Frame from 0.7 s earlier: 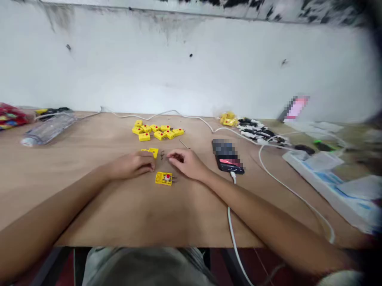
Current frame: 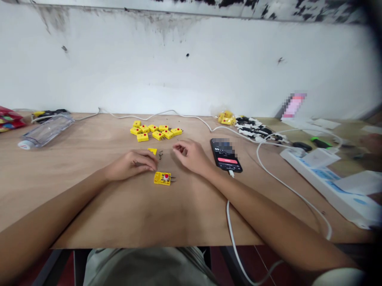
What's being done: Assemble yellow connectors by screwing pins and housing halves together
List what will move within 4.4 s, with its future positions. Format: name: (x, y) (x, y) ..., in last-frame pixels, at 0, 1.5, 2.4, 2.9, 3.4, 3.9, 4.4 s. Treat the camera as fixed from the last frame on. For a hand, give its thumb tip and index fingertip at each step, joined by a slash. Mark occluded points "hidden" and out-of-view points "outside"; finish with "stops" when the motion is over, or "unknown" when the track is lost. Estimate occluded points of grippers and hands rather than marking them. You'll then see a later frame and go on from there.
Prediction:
left hand: (153, 168)/(156, 172) (159, 182)/(162, 179) (155, 171)/(154, 173) (155, 175)/(155, 174) (158, 179)/(160, 178) stops
right hand: (176, 150)/(173, 150) (183, 156)/(183, 151) stops

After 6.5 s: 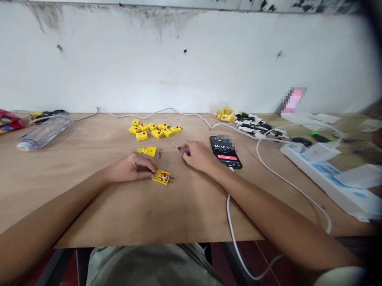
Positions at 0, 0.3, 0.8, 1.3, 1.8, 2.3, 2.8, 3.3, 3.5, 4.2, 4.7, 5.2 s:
purple-handled screwdriver: (182, 149) (186, 143) (183, 142) (178, 144) stops
left hand: (156, 177)/(158, 176) (150, 162)/(154, 161) (149, 161)/(160, 152) (149, 161)/(161, 153) (148, 160)/(157, 151) (148, 158)/(155, 150) (148, 161)/(160, 153) (148, 161)/(160, 156) (148, 161)/(161, 154) (147, 162)/(158, 156) (148, 161)/(156, 156) (148, 161)/(155, 157)
right hand: (185, 153)/(183, 151) (188, 144)/(182, 142) (182, 139)/(182, 141) (176, 144)/(175, 144) stops

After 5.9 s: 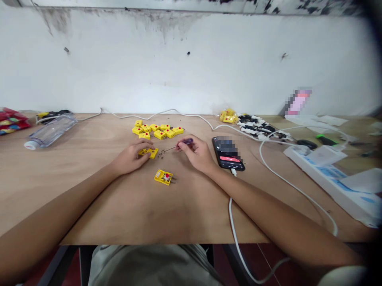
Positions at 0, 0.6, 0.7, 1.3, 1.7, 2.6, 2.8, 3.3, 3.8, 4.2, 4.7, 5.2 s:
purple-handled screwdriver: (180, 145) (180, 147) (180, 148) (179, 150) (181, 151) (177, 156) (177, 156) (177, 157) (174, 157) (161, 154) stops
left hand: (150, 153)/(156, 150) (160, 157)/(161, 156) (159, 156)/(160, 157) (160, 160)/(162, 157) (155, 177)/(162, 170) (158, 177)/(161, 172) stops
right hand: (179, 143)/(179, 143) (179, 146)/(178, 146) (178, 146)/(177, 146) (175, 152)/(174, 147) (178, 151)/(178, 148) (173, 157)/(173, 155) (173, 157)/(173, 155) (172, 158)/(171, 155) (168, 159)/(166, 141) (162, 149)/(148, 146) (151, 148)/(163, 155) (152, 151)/(157, 159)

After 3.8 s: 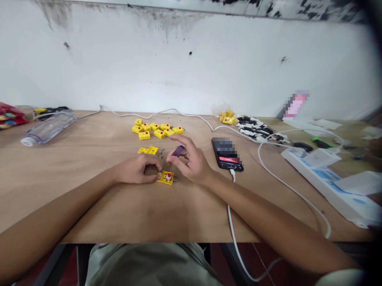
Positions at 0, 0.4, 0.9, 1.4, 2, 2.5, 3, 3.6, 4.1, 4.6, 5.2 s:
purple-handled screwdriver: (175, 156) (163, 153) (161, 151) (160, 153) (160, 153) (158, 153) (162, 152) (156, 156) (162, 153) (160, 156) (157, 153)
right hand: (169, 159)/(167, 140) (164, 148)/(149, 145) (153, 147)/(164, 155) (154, 150)/(158, 158) (159, 152)/(158, 156) (153, 152)/(154, 154) (155, 150)/(166, 156) (152, 153)/(145, 155) (157, 153)/(164, 157) (157, 152)/(160, 156) (153, 152)/(165, 159)

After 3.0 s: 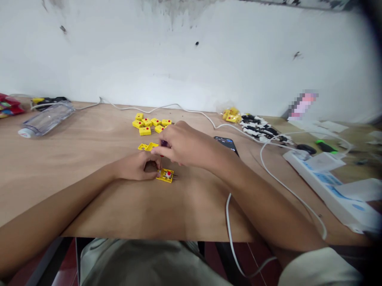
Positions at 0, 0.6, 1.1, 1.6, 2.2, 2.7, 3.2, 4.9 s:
right hand: (156, 148)/(166, 154) (152, 151)/(145, 153) (158, 151)/(165, 155) (158, 150)/(161, 154) (154, 150)/(166, 158) (153, 150)/(166, 153) (156, 154)/(170, 159) (159, 151)/(159, 147)

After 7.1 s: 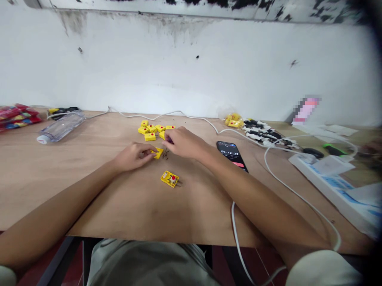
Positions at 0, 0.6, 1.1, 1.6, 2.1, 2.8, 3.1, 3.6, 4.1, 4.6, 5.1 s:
open yellow connector with red button and metal pins: (170, 179) (170, 179) (170, 179) (170, 179) (170, 179) (170, 179) (170, 179) (170, 179) (174, 178) (177, 178) (178, 178)
purple-handled screwdriver: (167, 141) (170, 138) (174, 136) (170, 141) (172, 139) (171, 138) (165, 138) (183, 134) (185, 140) (181, 150) (181, 154)
left hand: (154, 155)/(156, 154) (162, 153)/(164, 151) (165, 151)/(166, 152) (159, 148)/(161, 150) (161, 151)/(165, 151) (164, 154)/(165, 155) (165, 154)/(166, 155) (156, 170)/(162, 172) (166, 180)/(170, 180) (172, 179)/(174, 181) (171, 179)/(175, 182)
right hand: (166, 141)/(168, 146) (171, 136)/(172, 140) (173, 134)/(174, 137) (168, 142)/(170, 144) (171, 137)/(173, 140) (169, 138)/(168, 140) (166, 141)/(160, 138) (182, 135)/(176, 129) (180, 145)/(177, 142) (180, 153)/(180, 155) (179, 158)/(180, 160)

